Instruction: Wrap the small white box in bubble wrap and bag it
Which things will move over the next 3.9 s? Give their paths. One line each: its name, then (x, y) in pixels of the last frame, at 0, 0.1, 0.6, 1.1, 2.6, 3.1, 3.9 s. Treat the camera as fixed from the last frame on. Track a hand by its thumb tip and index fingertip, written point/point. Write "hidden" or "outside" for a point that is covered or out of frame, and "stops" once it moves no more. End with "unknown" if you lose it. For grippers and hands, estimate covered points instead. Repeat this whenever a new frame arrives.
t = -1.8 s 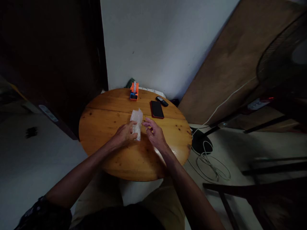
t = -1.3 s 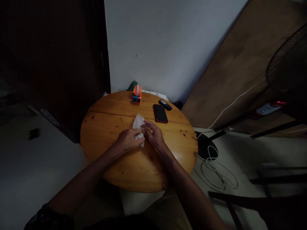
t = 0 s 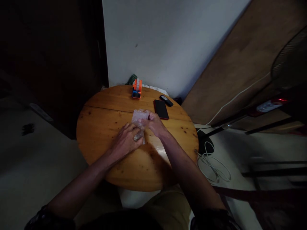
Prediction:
bubble wrap sheet: (140, 125) (140, 126) (138, 130) (138, 139) (134, 134) stops
left hand: (140, 137)/(142, 133) (140, 137)/(141, 133) (137, 136)/(132, 128) (134, 145)/(141, 132) (136, 132)/(135, 124) (136, 134)/(132, 121) (134, 133)/(132, 119)
right hand: (138, 119)/(143, 118) (138, 123)/(142, 120) (140, 130)/(142, 130) (142, 144)/(138, 139) (137, 131)/(141, 118) (139, 131)/(141, 119) (138, 122)/(138, 116)

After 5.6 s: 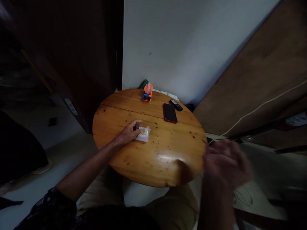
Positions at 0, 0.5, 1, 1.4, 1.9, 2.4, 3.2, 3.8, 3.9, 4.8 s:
bubble wrap sheet: (142, 134) (142, 133) (143, 134) (141, 134) (142, 134) (141, 134) (142, 134) (142, 133) (144, 133) (148, 128)
left hand: (142, 131)/(142, 123) (142, 131)/(142, 123) (141, 131)/(142, 122) (142, 130)/(142, 122) (140, 131)/(140, 120) (140, 130)/(141, 120) (141, 130)/(141, 120) (142, 131)/(140, 120) (143, 132)/(139, 119) (147, 142)/(144, 120)
right hand: (224, 148)/(218, 142) (142, 139)/(144, 122) unknown

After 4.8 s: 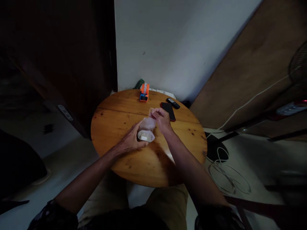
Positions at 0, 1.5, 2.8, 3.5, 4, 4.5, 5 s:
small white box with red logo: (145, 136) (144, 138) (144, 138) (145, 138) (179, 132) stops
bubble wrap sheet: (147, 128) (145, 129) (142, 137) (140, 137) (143, 139) stops
left hand: (147, 143)/(143, 121) (131, 126)/(130, 121) (140, 164)/(144, 161) (147, 152)/(144, 125) (150, 159)/(148, 135) (151, 159)/(148, 135) (151, 161)/(148, 139)
right hand: (150, 111)/(151, 114) (159, 124)/(157, 126) unknown

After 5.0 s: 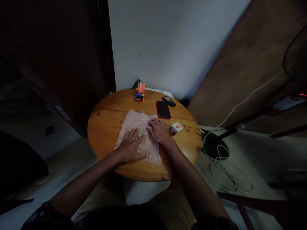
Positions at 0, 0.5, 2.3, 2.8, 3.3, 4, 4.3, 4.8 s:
small white box with red logo: (176, 128) (176, 128) (135, 127) (145, 132) (142, 135) stops
right hand: (148, 127)/(149, 123) (150, 130)/(150, 124) (135, 127)/(133, 122) (145, 133)/(145, 125) (143, 140)/(142, 129) stops

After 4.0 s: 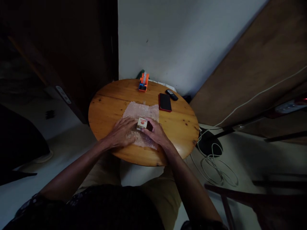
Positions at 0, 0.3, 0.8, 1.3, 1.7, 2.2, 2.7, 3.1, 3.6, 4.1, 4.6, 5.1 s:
bubble wrap sheet: (139, 125) (139, 125) (139, 124) (139, 124) (139, 123) (143, 117) stops
left hand: (134, 137)/(139, 121) (126, 143)/(134, 137) (130, 139)/(132, 141) (129, 142)/(130, 144) (130, 136)/(132, 139) (136, 119)/(136, 120) (140, 122)/(139, 121) (140, 122)/(137, 123) (138, 122)/(137, 124) (141, 123)/(140, 120) (141, 122)/(141, 120) (132, 119)/(134, 116)
right hand: (142, 130)/(142, 119) (142, 129)/(143, 118) (142, 129)/(142, 119) (141, 129)/(141, 118) (141, 129)/(142, 118) (145, 127)/(146, 123) (145, 123)/(147, 124) (145, 123)/(146, 124) (145, 122)/(146, 124) (145, 122)/(145, 122) (143, 127)/(139, 127) (143, 128)/(138, 126)

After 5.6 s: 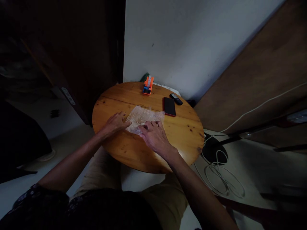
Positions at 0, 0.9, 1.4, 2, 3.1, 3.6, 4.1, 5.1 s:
small white box with red logo: (141, 128) hidden hidden (147, 129) (148, 129) hidden hidden hidden
bubble wrap sheet: (143, 120) (149, 120) (151, 121) (153, 124) (153, 125) (152, 124) (149, 121) (147, 121)
left hand: (130, 122)/(127, 118) (142, 123)/(142, 123) unknown
right hand: (141, 133)/(139, 128) (148, 134)/(143, 127) (155, 132)/(147, 128) (157, 132)/(163, 125) (157, 129)/(160, 121) (154, 127)/(156, 120) (148, 122)/(153, 116) (146, 133)/(145, 114)

